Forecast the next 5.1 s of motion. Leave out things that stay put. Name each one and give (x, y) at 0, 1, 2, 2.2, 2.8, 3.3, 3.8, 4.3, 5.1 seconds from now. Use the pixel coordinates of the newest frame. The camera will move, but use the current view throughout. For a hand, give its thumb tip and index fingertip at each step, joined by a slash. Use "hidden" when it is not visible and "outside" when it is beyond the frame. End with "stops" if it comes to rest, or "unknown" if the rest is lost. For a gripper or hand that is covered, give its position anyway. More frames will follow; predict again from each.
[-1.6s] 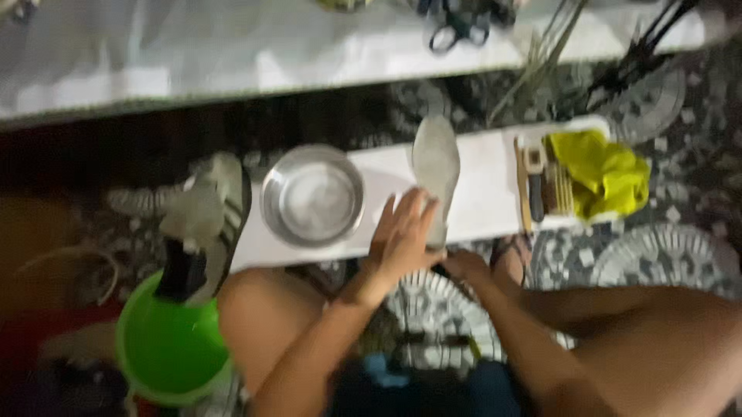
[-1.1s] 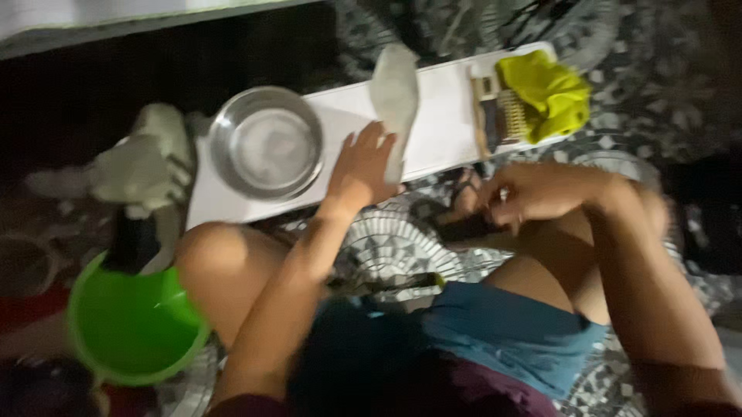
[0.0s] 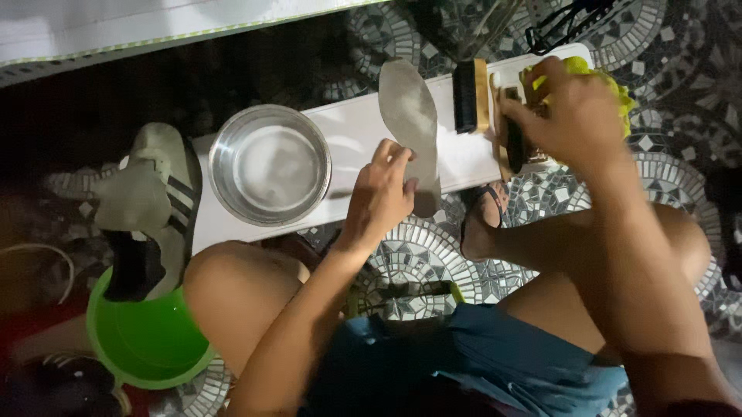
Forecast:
grey shoe insole: (415, 137) (399, 165) (379, 150) stops
wooden scrub brush with yellow bristles: (538, 133) (538, 133) (474, 132) (428, 157) (402, 152) (402, 158) (315, 138) (277, 171) (264, 166)
left hand: (414, 181)/(413, 161) (399, 212)/(399, 172) (408, 191)/(373, 136) (392, 200)/(374, 150) (385, 210)/(372, 153) (382, 208)/(368, 153) (389, 204)/(373, 201) (392, 212)/(385, 209) (387, 206)/(380, 199)
right hand: (501, 101)/(537, 81) (538, 168)/(549, 92) (487, 175)/(480, 94) (441, 193)/(429, 124) (407, 185)/(402, 134) (410, 186)/(402, 141) (328, 177)/(318, 101) (286, 196)/(266, 153) (278, 191)/(255, 139)

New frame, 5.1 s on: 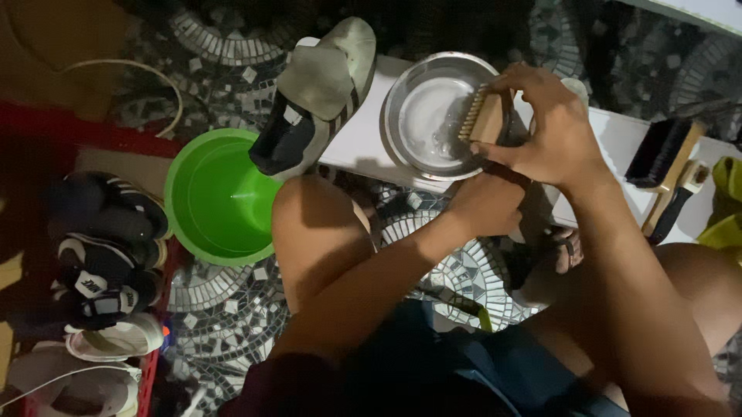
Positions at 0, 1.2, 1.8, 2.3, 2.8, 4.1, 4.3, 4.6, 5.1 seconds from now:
grey shoe insole: (543, 185) (543, 185) (543, 185) (543, 185) (551, 157) stops
wooden scrub brush with yellow bristles: (482, 117) (519, 129) (527, 128) (603, 151) (587, 157) (568, 172) (563, 173) (566, 160) (580, 158)
left hand: (515, 212)/(508, 202) (523, 213)/(505, 196) (519, 212)/(502, 200) (525, 212)/(548, 148) (526, 212)/(547, 152) (517, 213)/(540, 154) (517, 215)/(541, 153) (519, 215)/(542, 154) (534, 217)/(540, 155)
right hand: (473, 146)/(490, 88) (515, 169)/(531, 114) (521, 163)/(543, 106) (592, 179)/(630, 129) (568, 186)/(599, 146) (550, 198)/(570, 168) (543, 198)/(561, 168) (546, 189)/(566, 156) (555, 186)/(572, 158)

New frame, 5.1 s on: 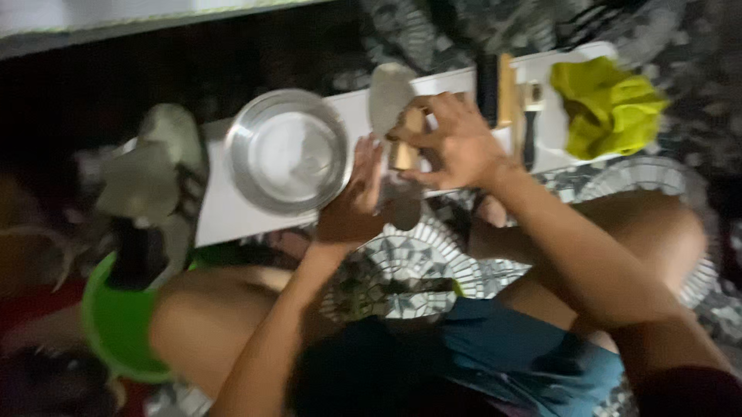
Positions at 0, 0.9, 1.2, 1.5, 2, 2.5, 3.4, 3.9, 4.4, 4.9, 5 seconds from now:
wooden scrub brush with yellow bristles: (406, 139) (416, 141) (416, 143) (409, 149) (407, 166) (411, 149) (407, 162) (406, 152) (404, 142) (405, 156) (405, 152)
right hand: (399, 174)/(401, 142) (405, 167)/(405, 133) (405, 185)/(413, 154) (408, 177)/(414, 150) (405, 194)/(404, 169) (415, 184)/(402, 145) (406, 193)/(392, 164) (407, 185)/(403, 152) (399, 174)/(391, 135) (413, 189)/(394, 149) (413, 192)/(396, 145)

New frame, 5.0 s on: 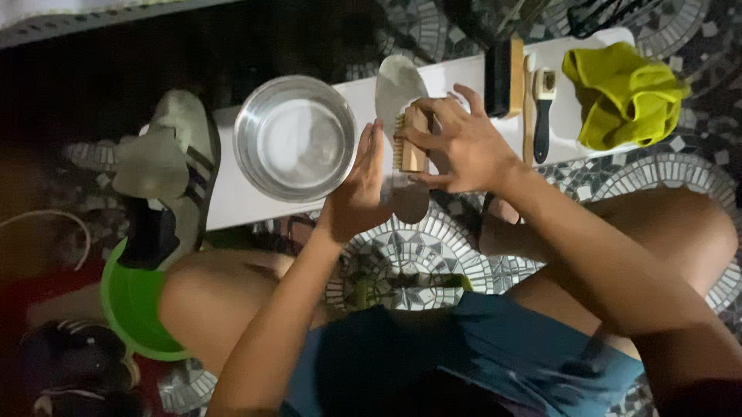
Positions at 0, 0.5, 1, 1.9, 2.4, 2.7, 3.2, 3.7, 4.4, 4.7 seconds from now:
grey shoe insole: (397, 137) (398, 135) (393, 133) (398, 136) (403, 136) (397, 132) (405, 131) (405, 129) (403, 169) (406, 168)
wooden scrub brush with yellow bristles: (412, 139) (414, 144) (407, 142) (418, 122) (413, 138) (409, 141) (410, 137) (404, 173) (406, 128) (411, 132)
left hand: (414, 190)/(377, 126) (409, 195)/(383, 125) (408, 189)/(379, 129) (422, 227)/(384, 130) (411, 233)/(392, 133) (420, 244)/(392, 149) (424, 216)/(431, 222) (418, 209)/(421, 230) (429, 234)/(429, 238) (432, 233)/(432, 236)
right hand: (419, 180)/(403, 132) (419, 178)/(405, 139) (408, 174)/(389, 133) (419, 160)/(431, 79) (414, 171)/(413, 114) (411, 175)/(401, 113) (414, 175)/(404, 107) (407, 190)/(403, 133) (398, 162)/(400, 97) (403, 164)/(404, 105)

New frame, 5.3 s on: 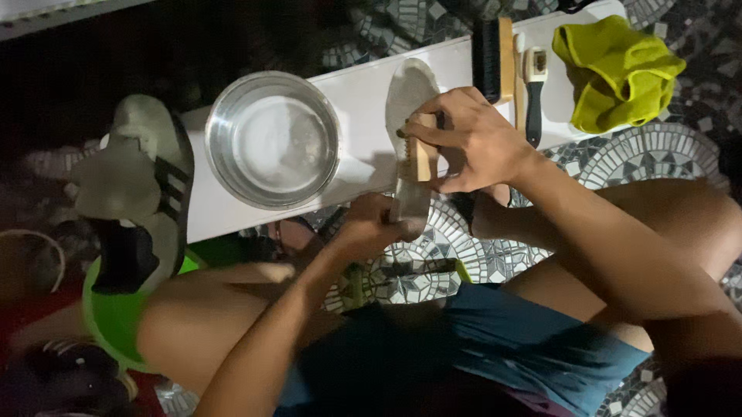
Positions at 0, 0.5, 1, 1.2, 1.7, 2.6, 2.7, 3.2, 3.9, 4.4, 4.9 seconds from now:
wooden scrub brush with yellow bristles: (420, 147) (413, 142) (409, 152) (408, 132) (398, 155) (390, 179) (403, 136) (399, 157) (396, 119) (395, 127) (391, 124)
left hand: (416, 223)/(410, 231) (401, 227)/(386, 232) (389, 220)/(378, 225) (384, 229)/(369, 229) (379, 221)/(370, 227) (389, 220)/(376, 227) (392, 217)/(379, 223) (387, 220)/(373, 234) (392, 229)/(389, 227) (392, 223)/(388, 225) (401, 231)/(391, 224)
right hand: (424, 188)/(413, 132) (423, 181)/(408, 123) (399, 186)/(397, 135) (401, 163)/(408, 112) (400, 193)/(394, 146) (401, 211)/(382, 172) (399, 161)/(407, 121) (396, 193)/(389, 151) (390, 148)/(388, 96) (387, 152)/(406, 115) (389, 152)/(394, 108)

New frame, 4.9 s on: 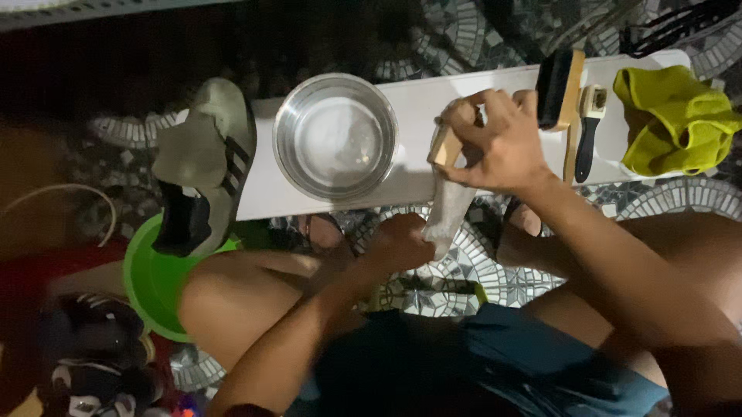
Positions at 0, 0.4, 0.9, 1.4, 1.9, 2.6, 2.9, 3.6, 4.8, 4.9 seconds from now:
wooden scrub brush with yellow bristles: (448, 140) (459, 122) (458, 124) (458, 117) (508, 113) (473, 150) (466, 134) (456, 157) (484, 180) (488, 161)
left hand: (436, 245)/(425, 237) (432, 253)/(425, 246) (432, 251)/(423, 245) (445, 264)/(437, 259) (449, 211)/(428, 224) (451, 198)/(445, 161) (449, 203)/(444, 166) (451, 204)/(438, 161) stops
right hand: (441, 166)/(454, 126) (441, 144)/(470, 96) (443, 141)/(472, 97) (444, 141)/(469, 93) (488, 137)/(516, 81) (466, 186)/(468, 135) (456, 165)/(457, 123) (459, 192)/(448, 147) (483, 206)/(480, 164) (482, 190)/(486, 150)

